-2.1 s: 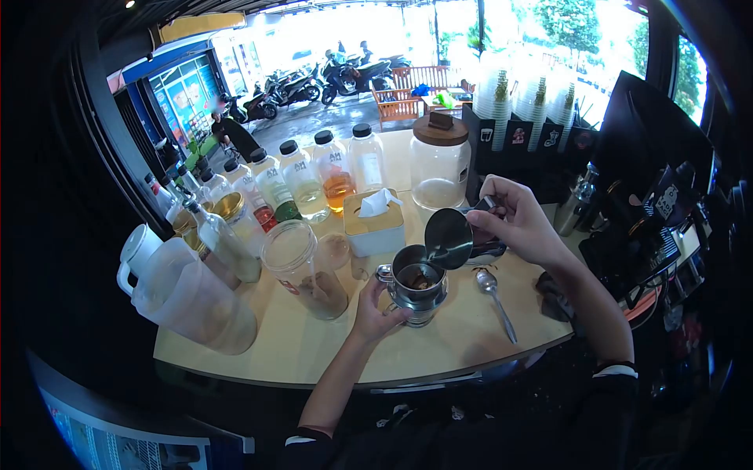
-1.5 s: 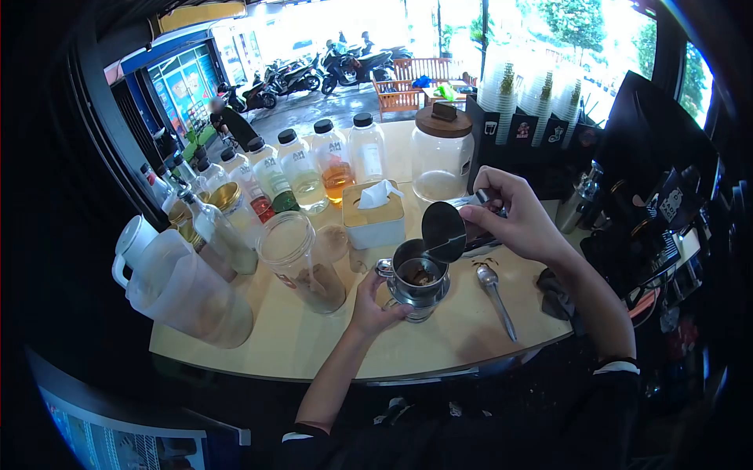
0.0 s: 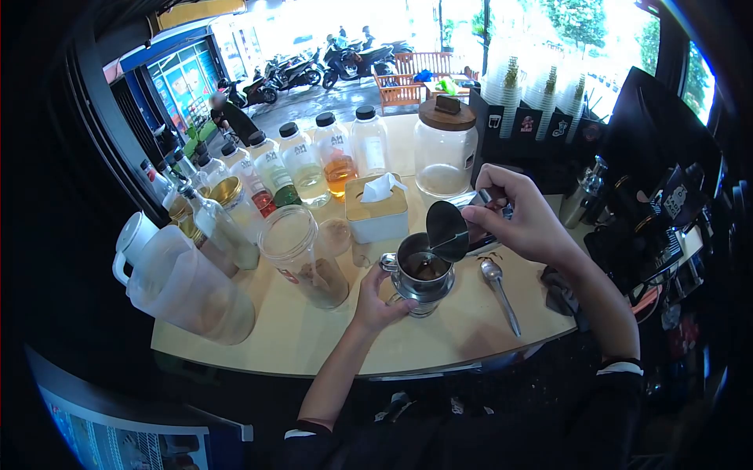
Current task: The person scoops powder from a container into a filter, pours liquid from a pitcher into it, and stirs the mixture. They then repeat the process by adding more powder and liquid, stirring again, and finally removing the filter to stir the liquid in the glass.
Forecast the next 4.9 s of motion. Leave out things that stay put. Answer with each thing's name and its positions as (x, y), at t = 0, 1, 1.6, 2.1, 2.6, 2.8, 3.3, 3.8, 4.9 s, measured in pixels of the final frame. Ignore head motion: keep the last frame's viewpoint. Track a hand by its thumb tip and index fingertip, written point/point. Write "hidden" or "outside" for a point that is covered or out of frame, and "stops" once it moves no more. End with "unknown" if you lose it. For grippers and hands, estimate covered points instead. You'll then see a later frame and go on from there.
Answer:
small steel pitcher: (461, 227) (457, 223) (459, 220) (455, 212) (479, 231) (462, 247) (452, 248) (455, 250) hidden
metal spoon: (501, 294) (501, 294) (501, 294) (501, 294) (501, 294) (501, 294) (501, 294) (514, 298) (445, 260)
right hand: (467, 209)/(490, 201) (464, 207)/(488, 199) (464, 203)/(488, 197) (457, 196)/(479, 193) (492, 206)/(502, 212) (477, 228)/(483, 235) (464, 249)/(465, 251) (514, 302)/(507, 297) (442, 261)/(441, 254)

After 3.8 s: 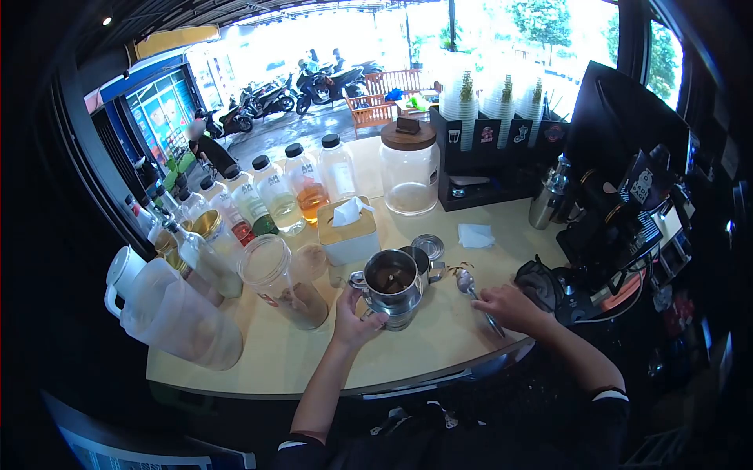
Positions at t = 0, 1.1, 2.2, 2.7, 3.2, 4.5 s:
steel drip filter cup: (392, 282) (392, 282) (392, 282) (392, 278) (389, 269) (391, 266)
metal spoon: (479, 302) (376, 270) (365, 263) (383, 296) (403, 302) (421, 293)
left hand: (388, 313)/(372, 271) (388, 311)/(372, 272) (387, 307)/(365, 266) (354, 265)/(364, 277) (349, 261)/(359, 273) (354, 254)/(360, 264)
right hand: (488, 307)/(481, 303) (402, 274)/(401, 267) (412, 273)/(410, 261) (406, 311)/(396, 291) (423, 311)/(409, 288) (430, 290)/(419, 276)

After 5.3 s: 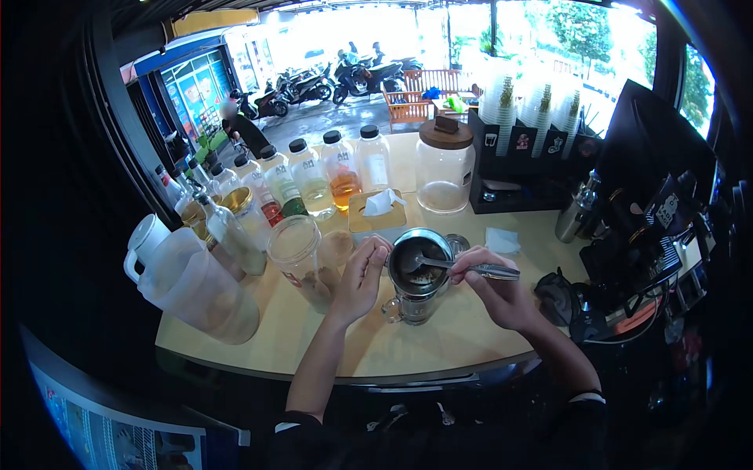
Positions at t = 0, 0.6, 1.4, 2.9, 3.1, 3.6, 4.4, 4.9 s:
metal spoon: (461, 267) (458, 262) (459, 248) (453, 290) (454, 287) (450, 284) (452, 286) (453, 296)
left hand: (384, 245)/(390, 255) (390, 247)/(389, 259) (393, 244)/(391, 254) (391, 242)/(389, 254) (394, 242)/(391, 254) (409, 253)/(402, 260) (408, 257)/(402, 262) (396, 252)/(395, 262)
right hand: (465, 272)/(457, 269) (470, 260)/(457, 263) (463, 243)/(455, 248) (466, 298)/(448, 280) (464, 298)/(447, 278) (455, 288)/(448, 272) (452, 288)/(450, 279) (450, 296)/(444, 286)

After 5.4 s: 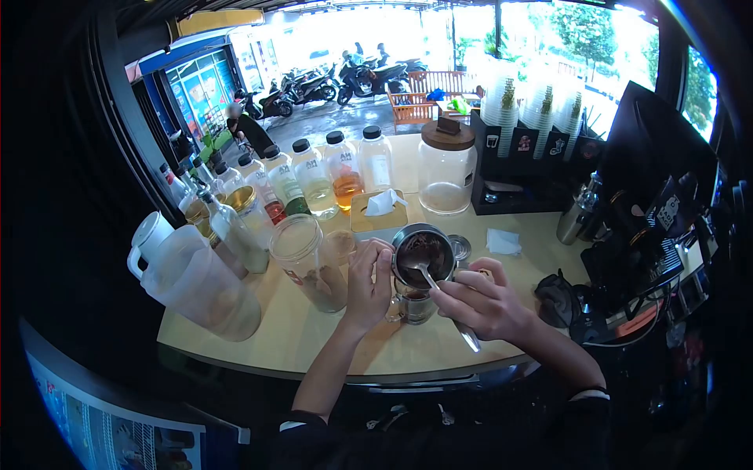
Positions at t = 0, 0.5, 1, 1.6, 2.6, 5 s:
small steel pitcher: (412, 237) (412, 237) (412, 237) (412, 237) (446, 270) (441, 229)
steel drip filter cup: (424, 258) (418, 262) (419, 262) (414, 266) stops
metal spoon: (444, 300) (449, 295) (458, 283) (443, 252) (376, 232) (374, 238)
left hand: (387, 246)/(391, 257) (379, 244)/(386, 255) (382, 246)/(388, 255) (379, 249)/(387, 259) (382, 234)/(380, 230) (381, 239)/(381, 228)
right hand: (448, 303)/(436, 286) (445, 302)/(437, 280) (452, 287)/(445, 277) (443, 258)/(443, 251) (460, 266)/(461, 267) (443, 208)/(464, 203)

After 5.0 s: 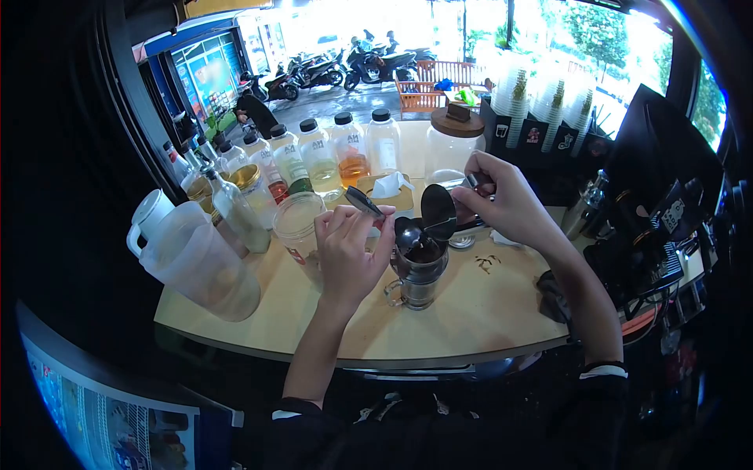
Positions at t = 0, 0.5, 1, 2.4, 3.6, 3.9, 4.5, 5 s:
small steel pitcher: (453, 209) (454, 209) (456, 211) (455, 201) (439, 205) (459, 202) (471, 254) (461, 263)
metal spoon: (382, 217) (387, 219) (385, 219) (373, 222) (382, 228) (387, 227) (383, 229) (396, 232)
left hand: (389, 218)/(390, 208) (393, 221)/(393, 209) (390, 219)/(392, 206) (379, 221)/(379, 209) (382, 230)/(385, 217) (384, 228)/(388, 217) (385, 230)/(395, 219) (400, 234)/(406, 224)
right hand: (455, 190)/(475, 187) (454, 189)/(474, 186) (459, 191)/(477, 188) (460, 182)/(481, 180) (441, 191)/(461, 183) (467, 186)/(486, 182) (488, 233)/(493, 240) (479, 248)/(481, 256)

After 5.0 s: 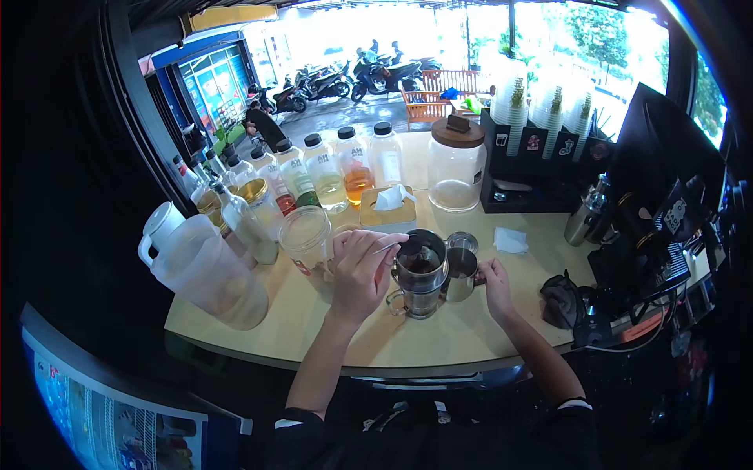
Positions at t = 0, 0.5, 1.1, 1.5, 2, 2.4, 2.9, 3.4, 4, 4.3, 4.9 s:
metal spoon: (393, 243) (444, 260) (451, 250) (461, 255) (461, 244) (455, 243) (457, 235) (461, 244) (461, 247) (463, 239) (464, 236)
left hand: (397, 245)/(402, 236) (428, 255)/(434, 237) (433, 279)/(412, 229) (424, 284)/(423, 223) (422, 284)/(428, 224) (421, 285)/(427, 222) (423, 284)/(427, 223) (421, 283)/(428, 224) (422, 284)/(430, 225) stops
right hand: (481, 257)/(483, 265) (443, 263)/(428, 234) (453, 260)/(448, 251) (482, 249)/(467, 252) (487, 224)/(468, 234) (483, 216)/(464, 228) (480, 207)/(464, 221) (479, 219)/(463, 230) (482, 220)/(465, 231) (480, 209)/(466, 220) (474, 215)/(461, 226)

